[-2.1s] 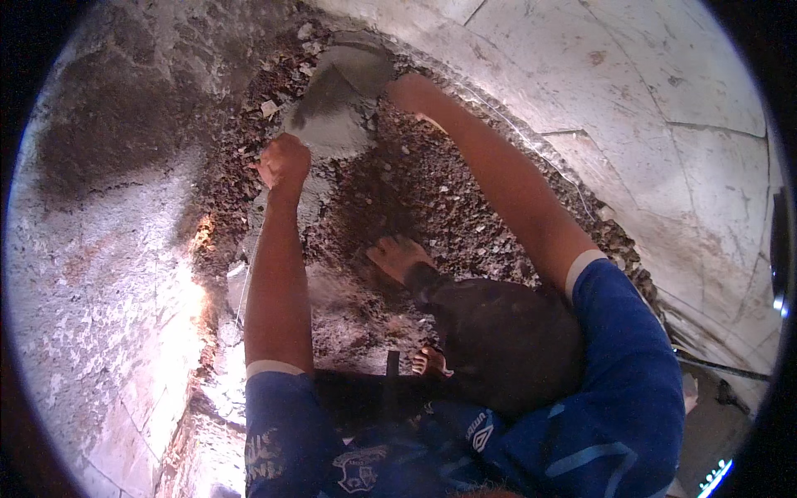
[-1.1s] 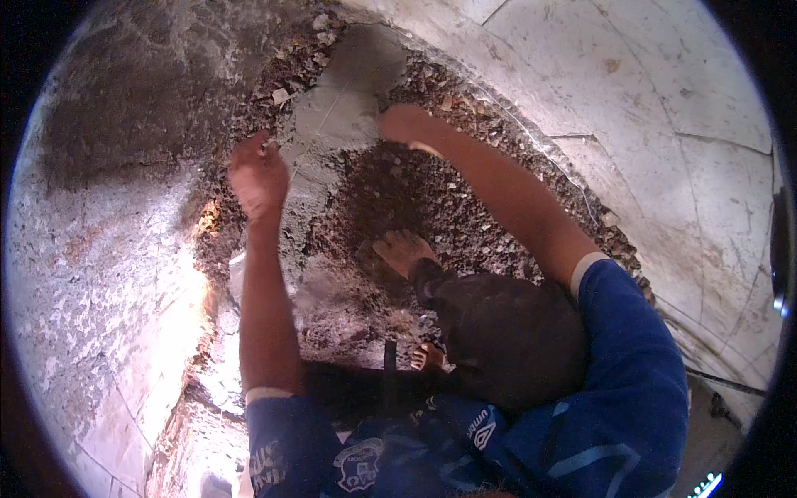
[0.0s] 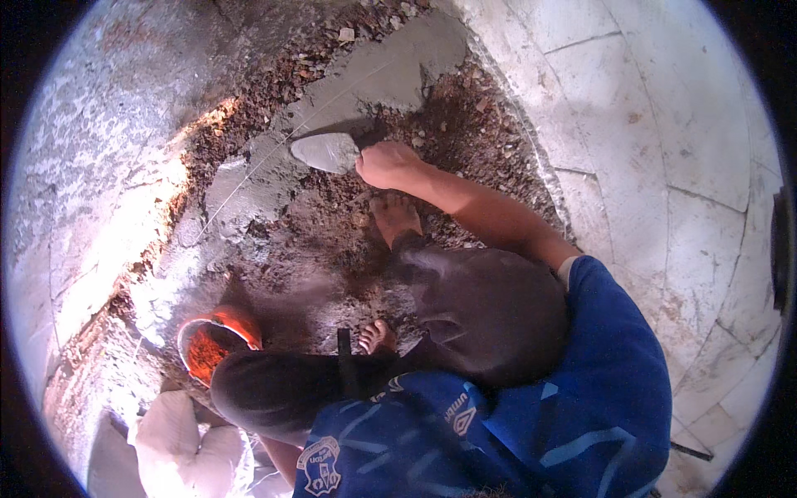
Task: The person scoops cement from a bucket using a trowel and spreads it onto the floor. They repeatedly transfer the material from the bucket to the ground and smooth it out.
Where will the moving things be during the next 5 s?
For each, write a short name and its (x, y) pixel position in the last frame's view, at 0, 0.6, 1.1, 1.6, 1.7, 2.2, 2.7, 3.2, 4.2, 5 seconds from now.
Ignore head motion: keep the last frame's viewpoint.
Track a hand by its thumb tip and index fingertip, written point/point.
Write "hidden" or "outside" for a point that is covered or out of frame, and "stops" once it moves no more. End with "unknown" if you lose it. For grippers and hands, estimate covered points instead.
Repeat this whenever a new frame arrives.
metal trowel with wooden handle: (336, 153) (375, 125) (382, 132) (398, 102) (366, 119) (333, 186) (217, 255) (192, 359) (186, 369) (194, 371)
orange cement bucket: (218, 349) (210, 356) (207, 362) (212, 354) (213, 357) (203, 394) (199, 386) (198, 436) (209, 409) (200, 430)
left hand: (223, 377)/(214, 377) (237, 384)/(229, 385) (237, 389)/(231, 390) (227, 378)/(221, 379) (226, 380)/(220, 381) (213, 374)/(226, 370) (206, 367)/(218, 367) (193, 397)/(204, 401) (184, 387)/(195, 389) (191, 400)/(205, 401)
right hand: (360, 163)/(376, 167) (399, 157)/(411, 147) (395, 155)/(403, 161) (408, 134)/(422, 127) (382, 158)/(396, 149) (363, 215)/(373, 202) (261, 275)/(265, 264) (192, 336)/(189, 325) (191, 359)/(188, 354) (200, 358)/(199, 351)

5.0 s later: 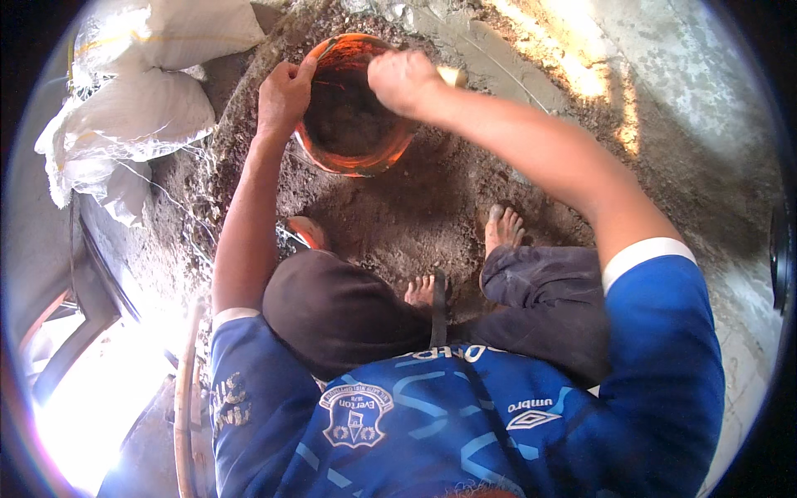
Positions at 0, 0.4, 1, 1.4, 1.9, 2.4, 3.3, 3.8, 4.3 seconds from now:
metal trowel with wooden handle: (361, 67) (368, 57) (398, 101) (393, 127) (395, 139) (370, 97) outside outside outside
orange cement bucket: (355, 106) (366, 101) (370, 103) (362, 101) (368, 100) (318, 119) (305, 129) stops
left hand: (312, 59)/(300, 79) (337, 50)/(320, 67) (334, 55)/(318, 75) (313, 57)/(300, 80) (320, 58)/(309, 81) (250, 116)/(253, 130) (244, 137)/(251, 151) stops
right hand: (394, 83)/(397, 79) (404, 82)/(402, 75) (423, 124)/(428, 123) (414, 144)/(428, 143) (402, 145)/(419, 154) (415, 108)/(427, 122) (453, 6)/(461, 19) (462, 15)/(471, 21) (417, 2)/(424, 10)

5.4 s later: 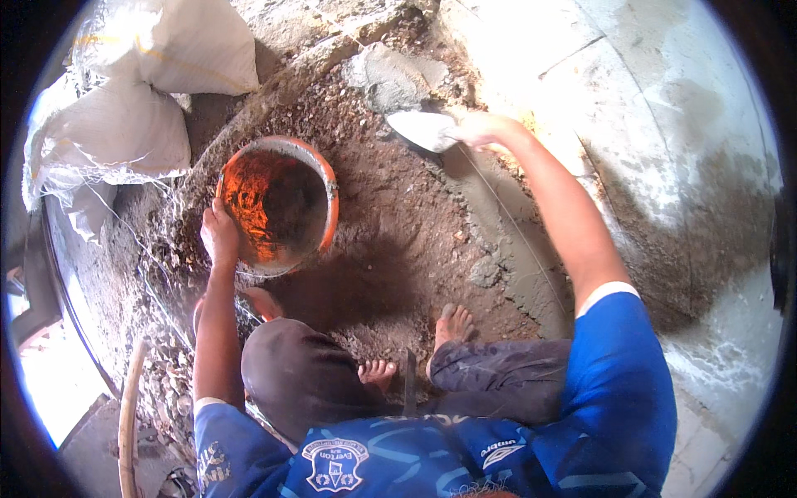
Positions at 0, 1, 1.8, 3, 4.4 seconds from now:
metal trowel with wooden handle: (430, 131) (421, 70) (406, 67) (394, 72) (416, 100)
right hand: (454, 131)/(469, 143) (448, 80)/(459, 93) (432, 80)/(436, 83) (412, 82)/(418, 92) (437, 110)/(451, 122)

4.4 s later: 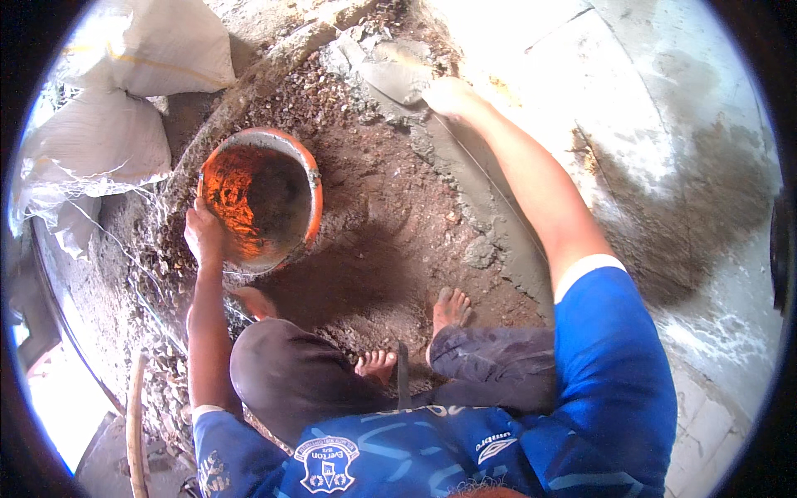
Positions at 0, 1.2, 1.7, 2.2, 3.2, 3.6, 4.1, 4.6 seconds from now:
metal trowel with wooden handle: (401, 82) (475, 128) (435, 73) (403, 49) (407, 80) (457, 137) (493, 128) (372, 157)
orange cement bucket: (259, 199) (258, 197) (258, 199) (261, 199) (261, 200) (255, 200) (255, 196) (337, 195)
left hand: (199, 198)/(203, 213) (201, 194)/(203, 207) (201, 197)/(203, 210) (201, 198)/(204, 210) (200, 198)/(203, 210) (198, 199)/(200, 203) (201, 203)/(199, 182) (302, 144)/(285, 155)
right hand: (423, 91)/(438, 103) (496, 137)/(505, 141) (453, 78)/(445, 87) (408, 67)/(416, 74) (430, 95)/(446, 111) (486, 145)/(494, 154) (494, 142)/(497, 141) (381, 169)/(389, 166)

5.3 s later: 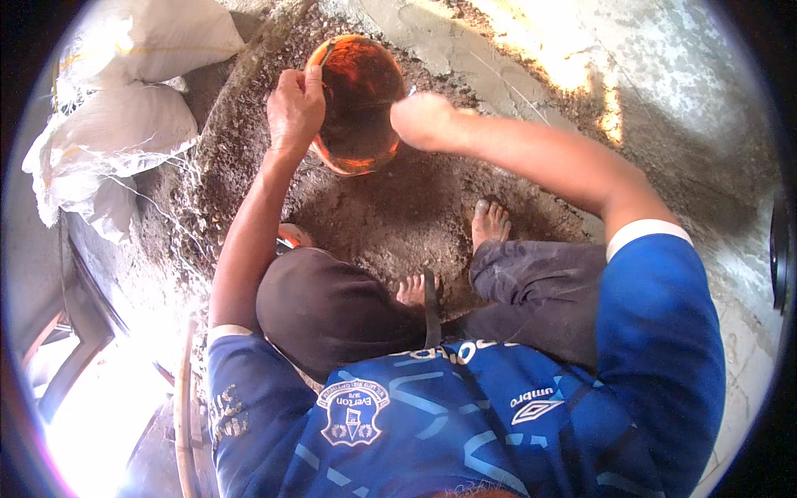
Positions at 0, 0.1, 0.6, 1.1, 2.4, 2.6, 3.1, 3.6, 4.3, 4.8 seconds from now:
metal trowel with wooden handle: (381, 110) (377, 85) (385, 134) (353, 145) (537, 91) (508, 86) (515, 90) (513, 71) (486, 68) (513, 69)
orange cement bucket: (356, 105) (356, 108) (354, 124) (337, 115) (320, 110) stops
left hand: (316, 67)/(304, 85) (319, 75)/(307, 92) (326, 103)/(312, 118) (279, 102)/(283, 119) (248, 99)/(258, 115) (249, 95)/(259, 113) stops
right hand: (413, 127)/(413, 125) (404, 94)/(406, 92) (413, 148)/(416, 147) (384, 177)/(382, 169) (540, 104)/(548, 108) (512, 100)/(514, 113) (545, 119)/(546, 122) (524, 92)/(528, 112) (509, 82)/(518, 95) (542, 84)/(555, 98)

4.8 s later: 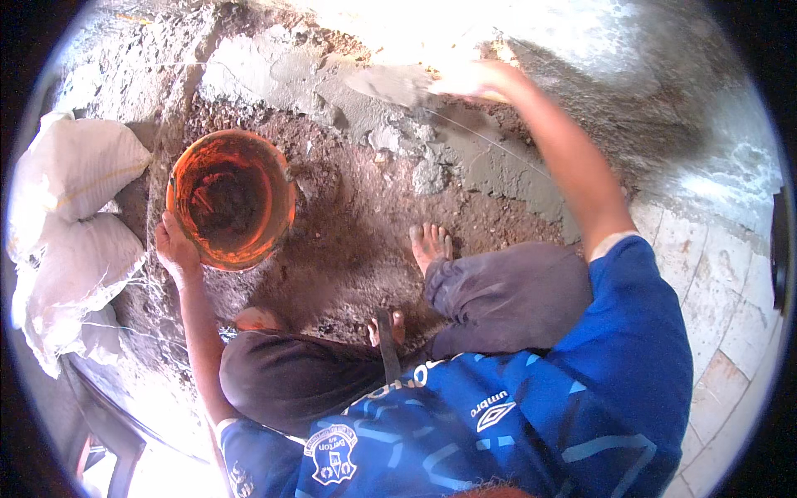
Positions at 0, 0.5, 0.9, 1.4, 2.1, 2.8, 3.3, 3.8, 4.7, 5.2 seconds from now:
metal trowel with wooden handle: (398, 85) (460, 100) (420, 123) (351, 78) (273, 47) (384, 89) (267, 56) (252, 39) (257, 53) (343, 167)
right hand: (431, 89)/(452, 96) (478, 114)/(492, 128) (444, 149)/(452, 151) (381, 76)/(396, 86) (288, 46)/(299, 44) (422, 91)/(434, 85) (291, 57)/(304, 57) (271, 35)/(273, 41) (287, 53)/(299, 54) (376, 170)/(398, 169)

